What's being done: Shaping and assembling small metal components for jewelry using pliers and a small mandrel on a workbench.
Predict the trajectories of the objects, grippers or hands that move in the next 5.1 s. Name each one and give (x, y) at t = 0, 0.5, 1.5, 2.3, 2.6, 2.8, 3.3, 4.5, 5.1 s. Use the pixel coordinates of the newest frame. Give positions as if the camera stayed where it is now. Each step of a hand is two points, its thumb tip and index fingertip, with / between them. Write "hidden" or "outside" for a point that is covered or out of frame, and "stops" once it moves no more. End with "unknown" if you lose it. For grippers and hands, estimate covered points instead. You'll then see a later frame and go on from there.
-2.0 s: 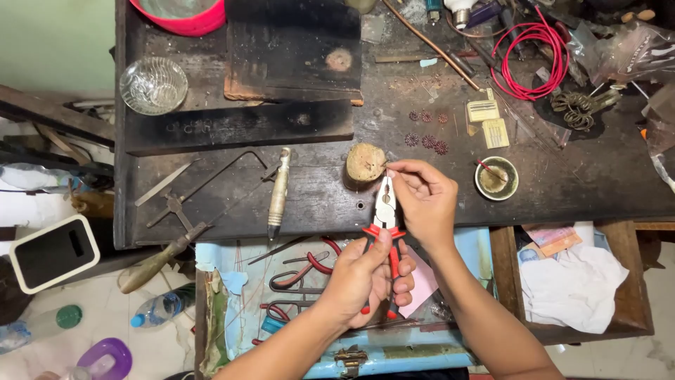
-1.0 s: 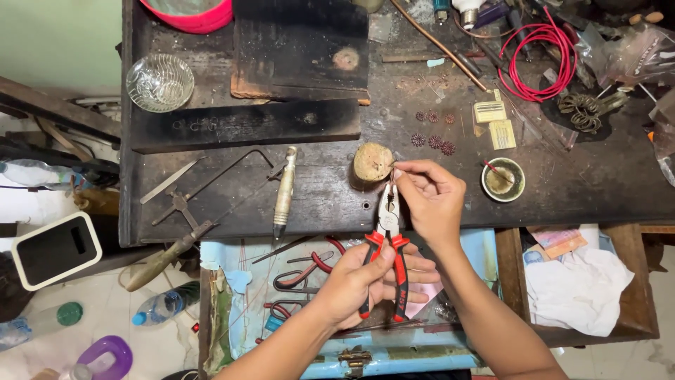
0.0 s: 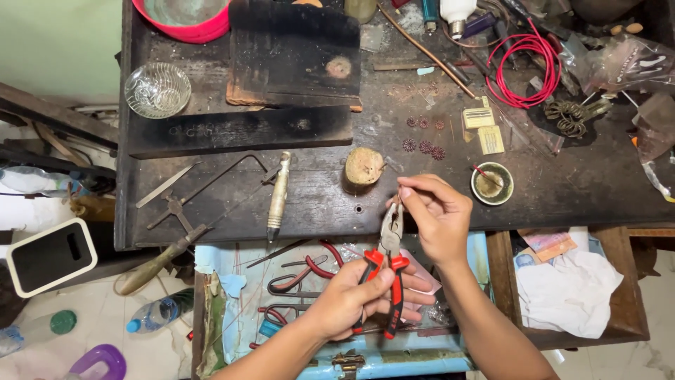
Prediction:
red and black combination pliers: (387, 258) (385, 257) (386, 259) (380, 253) (379, 253) (378, 252) (380, 255) (381, 257) (386, 273)
thin copper ring band: (399, 196) (398, 195) (395, 191) (395, 188) (395, 189) (394, 186) (393, 189) (385, 197) (393, 214)
left hand: (395, 272)/(417, 275) (393, 271)/(415, 273) (394, 275)/(415, 274) (389, 270)/(407, 267) (390, 269)/(408, 267) (389, 269)/(406, 265) (390, 272)/(409, 270) (389, 272)/(409, 273) (392, 277)/(404, 308)
right hand: (403, 190)/(400, 184) (404, 194)/(398, 185) (393, 200)/(395, 181) (392, 199)/(395, 180) (393, 199)/(397, 186) (391, 197)/(395, 180) (389, 200)/(393, 182) (384, 208)/(382, 191) (391, 210)/(390, 209)

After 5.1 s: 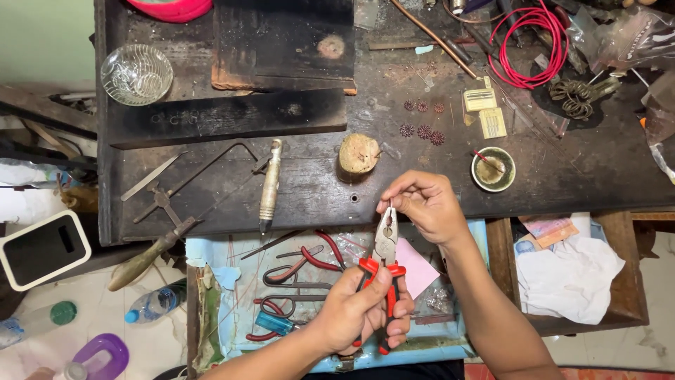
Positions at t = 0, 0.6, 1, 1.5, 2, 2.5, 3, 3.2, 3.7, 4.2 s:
thin copper ring band: (390, 204) (389, 204) (387, 203) (393, 203) (394, 200) (393, 200) (388, 194) (390, 185) stops
left hand: (389, 269)/(401, 301) (389, 269)/(402, 300) (388, 267)/(399, 298) (396, 278)/(418, 280) (399, 278)/(423, 286) (398, 276)/(421, 288) (391, 273)/(415, 275) stops
right hand: (388, 199)/(388, 198) (386, 200)/(387, 199) (383, 199)/(384, 197) (385, 197)/(383, 195) (395, 195)/(391, 191) (393, 194)/(388, 192) (391, 193)/(390, 183) (395, 193)/(399, 190) (390, 195)/(396, 175) (388, 196)/(395, 170)

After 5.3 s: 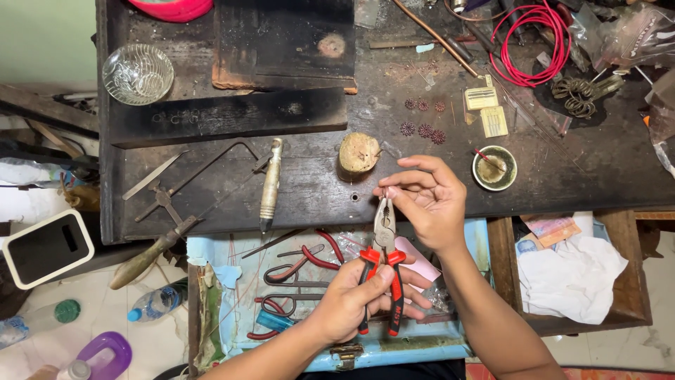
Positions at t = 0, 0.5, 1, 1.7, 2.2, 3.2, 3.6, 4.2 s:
red and black combination pliers: (383, 254) (378, 253) (340, 223) (338, 222) (335, 222) (334, 224) (340, 225) (379, 262)
thin copper ring band: (385, 193) (383, 193) (335, 164) (337, 163) (336, 164) (337, 164) (336, 166) (386, 200)
left hand: (392, 269)/(416, 264) (388, 266)/(404, 273) (364, 237)/(356, 255) (369, 240)/(365, 249) (363, 243)/(361, 251) (366, 244)/(362, 249) (371, 246)/(369, 252) (390, 279)/(412, 275)
right hand: (388, 191)/(401, 166) (385, 192)/(398, 168) (370, 201)/(369, 187) (353, 209)/(350, 183) (351, 210)/(348, 182) (347, 207)/(345, 180) (354, 205)/(350, 178) (385, 196)/(382, 191)

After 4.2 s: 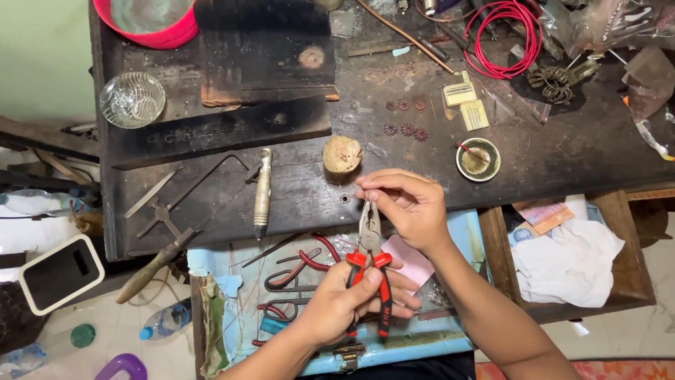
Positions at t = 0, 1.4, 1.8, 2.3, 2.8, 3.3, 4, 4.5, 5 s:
red and black combination pliers: (369, 258) (362, 243) (361, 242) (302, 221) (314, 216) (316, 217) (321, 219) (372, 244) (371, 244)
thin copper ring band: (369, 197) (368, 194) (367, 194) (319, 171) (323, 170) (324, 171) (325, 171) (372, 200) (374, 196)
left hand: (379, 273)/(402, 268) (379, 266)/(402, 262) (380, 267)/(402, 262) (350, 236)/(346, 252) (356, 235)/(348, 252) (357, 237)/(359, 247) (360, 236)/(351, 253) (386, 274)/(384, 294) (384, 272)/(408, 271)

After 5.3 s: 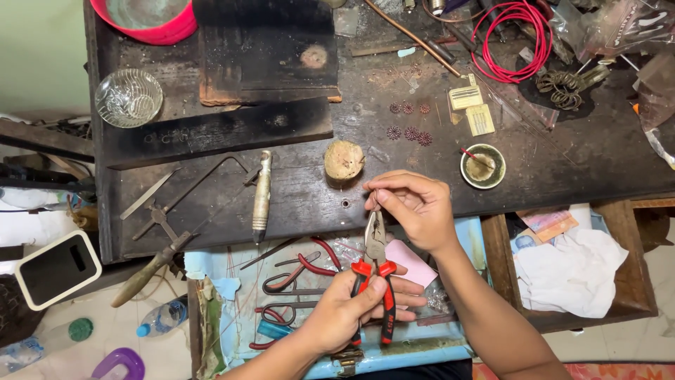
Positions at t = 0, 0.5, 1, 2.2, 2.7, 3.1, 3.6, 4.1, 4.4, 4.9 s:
red and black combination pliers: (374, 266) (364, 261) (358, 264) (265, 275) (253, 280) stops
thin copper ring band: (377, 203) (375, 186) (383, 186) (390, 189) (386, 195) (387, 193) (386, 196) (374, 193) (337, 222) (329, 204)
left hand: (386, 281)/(411, 282) (377, 273)/(405, 277) (374, 271)/(396, 267) (274, 295)/(258, 271) (357, 287)/(354, 273) (352, 283)/(348, 265) (321, 267)/(322, 242) (335, 264)/(339, 245) (327, 242)/(326, 227) (327, 209)/(330, 203)
right hand: (378, 193)/(371, 189) (382, 192)/(386, 199) (387, 196)/(394, 202) (381, 196)/(394, 172) (372, 208)/(393, 184) (379, 206)/(392, 186) (374, 215)/(400, 176) (368, 209)/(377, 173) (337, 233)/(338, 213) (392, 159)/(400, 132)

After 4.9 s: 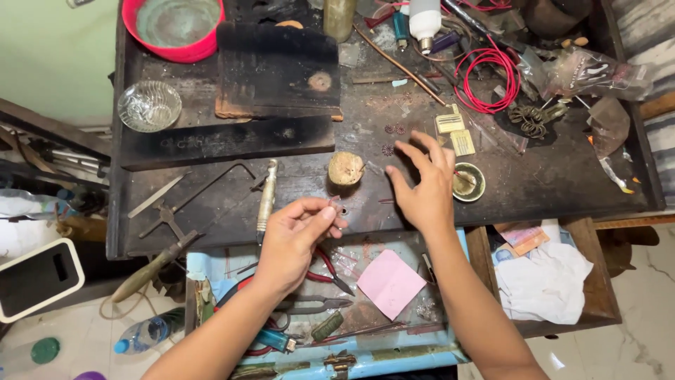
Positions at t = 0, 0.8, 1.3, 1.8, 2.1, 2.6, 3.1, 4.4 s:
thin copper ring band: (334, 205) (347, 230) (351, 236) (350, 241) (350, 241) (352, 239) (356, 239) (355, 246)
beaded copper flower ornament: (388, 150) (378, 217) (376, 224) (362, 238) (362, 239) (361, 237) (363, 240) (365, 247)
left hand: (333, 209)/(335, 204) (340, 238)/(345, 234) (344, 245)/(350, 243) (344, 246)/(348, 247) (345, 244)/(350, 246) (346, 241)/(350, 244) (349, 238)/(356, 241) (351, 246)/(356, 248)
right hand: (390, 169)/(398, 145) (375, 228)/(379, 207) (380, 231)/(377, 214) (364, 247)/(361, 228) (363, 246)/(361, 228) (363, 246)/(364, 229) (363, 249)/(368, 232) (363, 256)/(366, 240)

